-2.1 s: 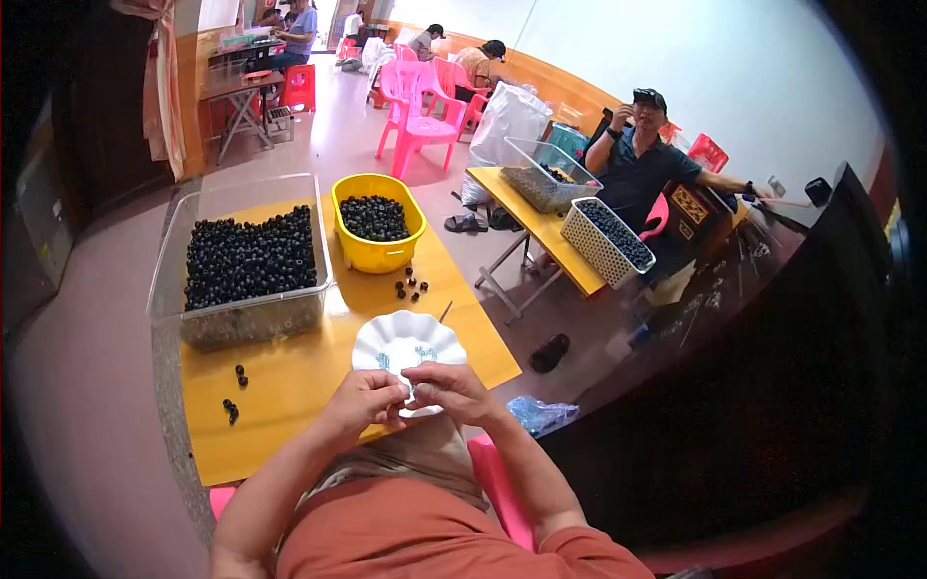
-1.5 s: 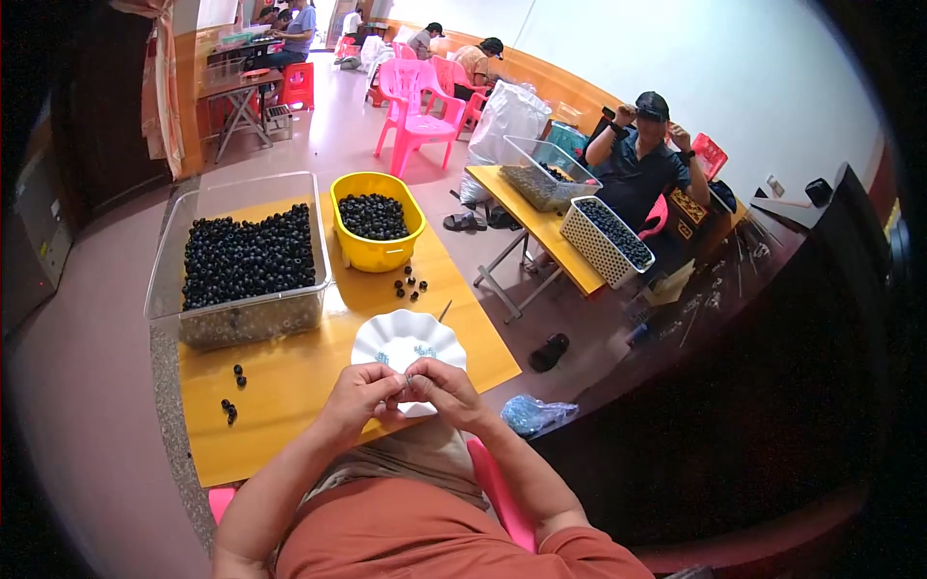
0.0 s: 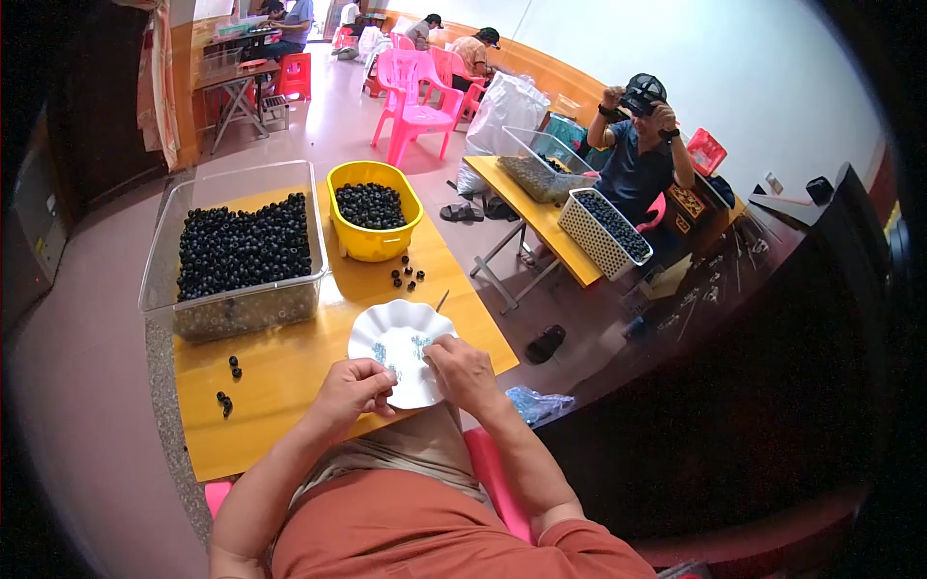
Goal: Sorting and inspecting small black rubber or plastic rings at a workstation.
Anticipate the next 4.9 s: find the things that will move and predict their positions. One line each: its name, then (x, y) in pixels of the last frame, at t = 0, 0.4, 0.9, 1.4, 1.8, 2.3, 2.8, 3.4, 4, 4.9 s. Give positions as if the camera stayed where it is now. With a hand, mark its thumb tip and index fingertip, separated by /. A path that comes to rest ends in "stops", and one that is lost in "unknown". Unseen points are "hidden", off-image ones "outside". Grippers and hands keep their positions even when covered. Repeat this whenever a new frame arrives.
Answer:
small black ring: (392, 375) (398, 379) (405, 377) (397, 374) (397, 373) (397, 373) (395, 378) (393, 388) (388, 397) (393, 398)
left hand: (393, 376)/(393, 384) (397, 378)/(396, 388) (403, 381)/(402, 389) (397, 377)/(399, 384) (391, 372)/(395, 382) (388, 374)/(397, 384) (385, 380)/(389, 383) (382, 394)/(388, 387) stops
right hand: (432, 362)/(430, 354) (406, 375)/(403, 381) (411, 370)/(404, 376) (433, 356)/(431, 345) (407, 383)/(399, 370) (404, 386)/(397, 370) (404, 386)/(399, 377) (403, 386)/(396, 380) (395, 398)/(387, 393) (401, 401)/(396, 397)

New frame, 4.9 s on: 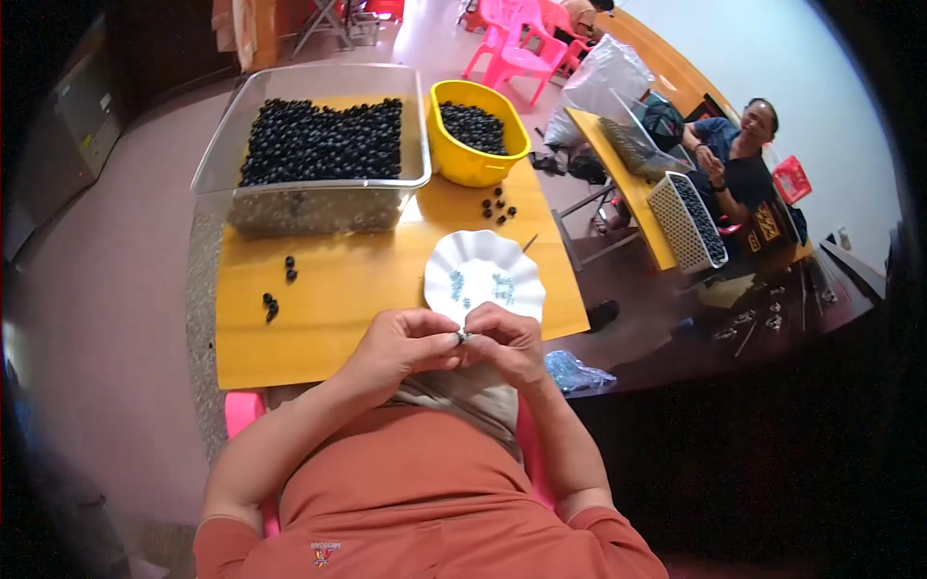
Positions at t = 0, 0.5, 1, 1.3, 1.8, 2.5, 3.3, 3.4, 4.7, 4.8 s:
small black ring: (462, 336) (457, 341) (463, 354) (444, 347) (380, 357) (352, 385) (338, 364) (335, 363) (358, 415) (356, 413)
small black insert piece: (269, 317) (269, 317) (269, 317) (269, 317) (269, 317) (270, 321) (291, 345) (291, 345) (291, 345) (273, 359)
left hand: (449, 336)/(455, 331) (449, 341)/(456, 336) (456, 354)/(459, 348) (439, 351)/(440, 344) (371, 360)/(372, 352) (346, 389)/(351, 380) (331, 366)/(332, 361) (329, 364)/(330, 360) (351, 421)/(352, 412) (350, 420)/(352, 412)
right hand: (468, 341)/(465, 335) (464, 347)/(461, 340) (469, 356)/(466, 348) (452, 360)/(444, 345) (396, 348)/(384, 331) (291, 319)/(281, 309) (336, 331)/(333, 321) (334, 331)/(331, 322) (308, 355)/(289, 344) (301, 359)/(283, 348)

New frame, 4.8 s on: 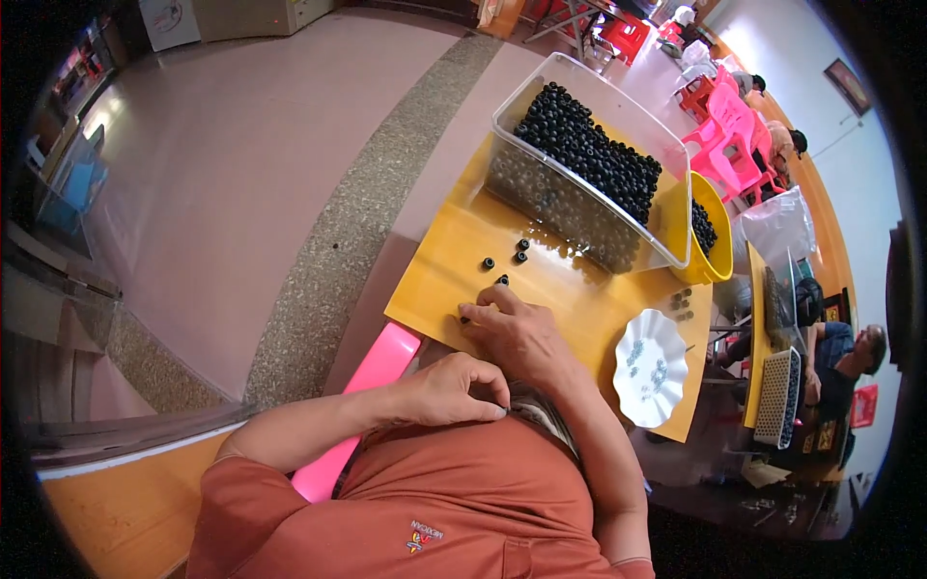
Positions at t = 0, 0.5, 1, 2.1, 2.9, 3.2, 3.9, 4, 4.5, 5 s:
small black ring: (507, 410) (512, 407) (517, 379) (547, 343) (560, 352) stops
small black insert piece: (463, 318) (503, 324) (545, 342) (570, 341) (570, 352) (568, 358) (565, 360) (565, 361) (563, 360) hidden
left hand: (499, 413)/(500, 406) (503, 409)/(506, 402) (511, 382)/(512, 374) (539, 340)/(538, 335) (554, 349)/(554, 342) (555, 352)/(555, 346) (554, 360)/(555, 353) (553, 360)/(555, 353) (551, 362)/(552, 354) (550, 352)/(550, 346)
right hand: (482, 333)/(473, 313) (505, 334)/(510, 323) (545, 347)/(546, 340) (569, 345)/(566, 334) (580, 350)/(572, 344) (573, 355)/(566, 351) (568, 362)/(565, 359) (568, 362)/(565, 359) (564, 363)/(562, 359) (565, 359)/(564, 351)

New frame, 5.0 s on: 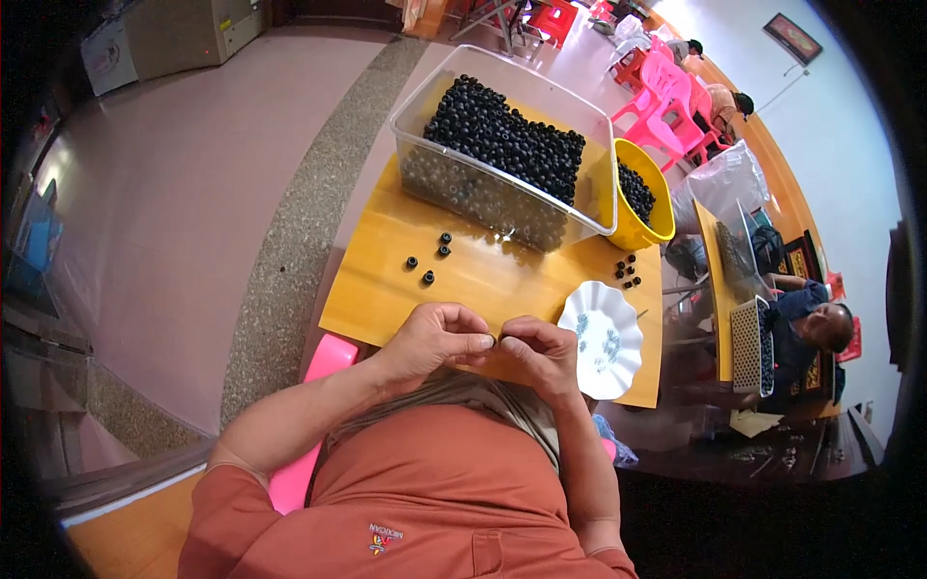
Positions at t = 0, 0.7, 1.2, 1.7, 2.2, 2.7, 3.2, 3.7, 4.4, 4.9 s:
right hand: (505, 344)/(503, 337) (505, 335)/(506, 331) (504, 336)/(505, 331) (502, 337)/(501, 329) (504, 338)/(503, 330) (505, 340)/(505, 331) (488, 344)/(506, 325) stops

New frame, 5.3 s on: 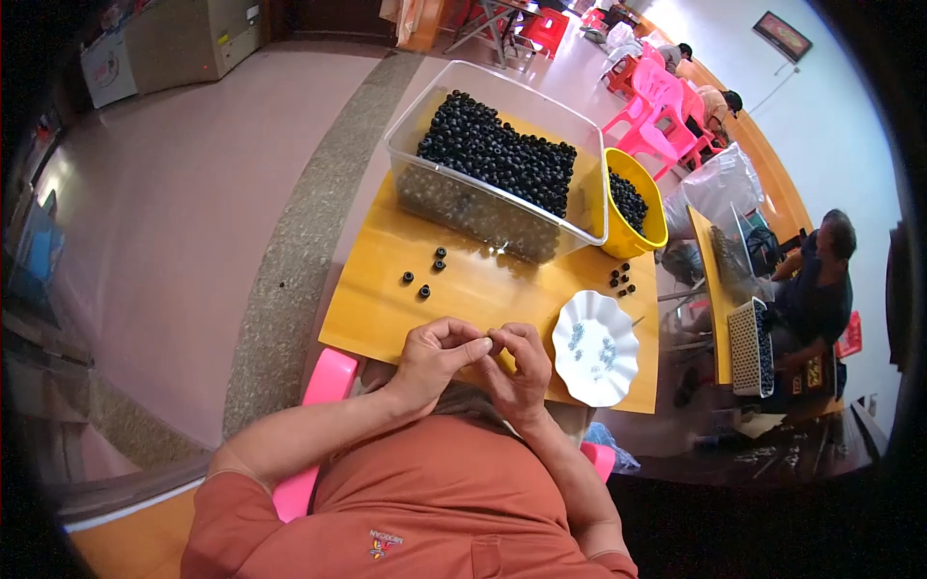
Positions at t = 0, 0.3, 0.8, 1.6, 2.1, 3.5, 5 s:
small black ring: (424, 291) (424, 291) (424, 291) (424, 291) (424, 291) (436, 302) (471, 342)
left hand: (482, 342)/(479, 334) (483, 344)/(483, 339) (479, 347)/(480, 340) (482, 347)/(481, 341) (483, 355)/(481, 351) (475, 358)/(473, 356) (464, 343)/(464, 342)
right hand: (481, 354)/(494, 335) (485, 355)/(497, 336) (487, 355)/(495, 337) (495, 354)/(506, 334) (675, 219)/(685, 211) (444, 310)/(450, 294) (478, 349)/(477, 347)

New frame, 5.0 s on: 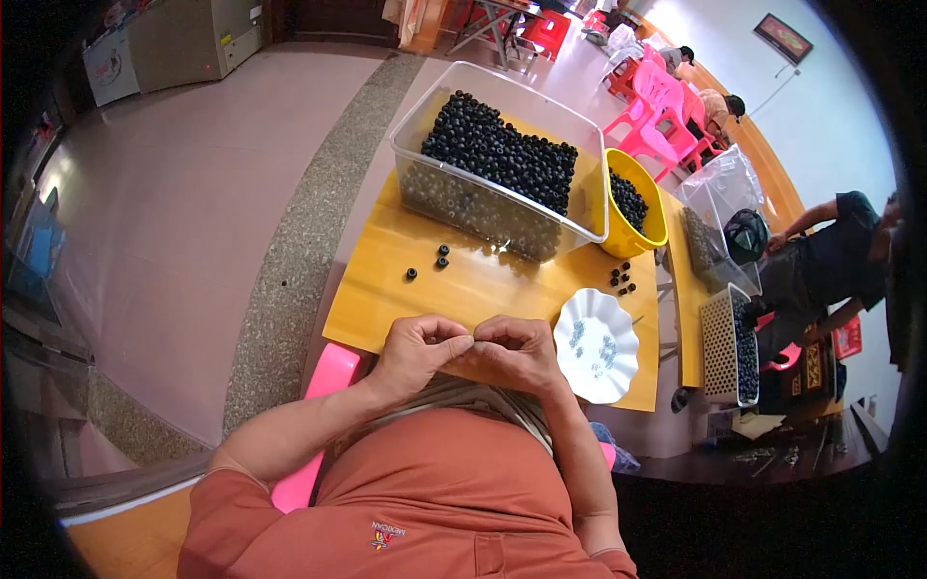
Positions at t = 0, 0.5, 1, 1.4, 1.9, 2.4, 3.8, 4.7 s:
right hand: (479, 346)/(478, 343) (477, 347)/(475, 340) (478, 346)/(479, 342) (477, 347)/(477, 339) (471, 347)/(469, 329) (475, 349)/(474, 341) (476, 349)/(477, 344) (496, 341)/(499, 340)

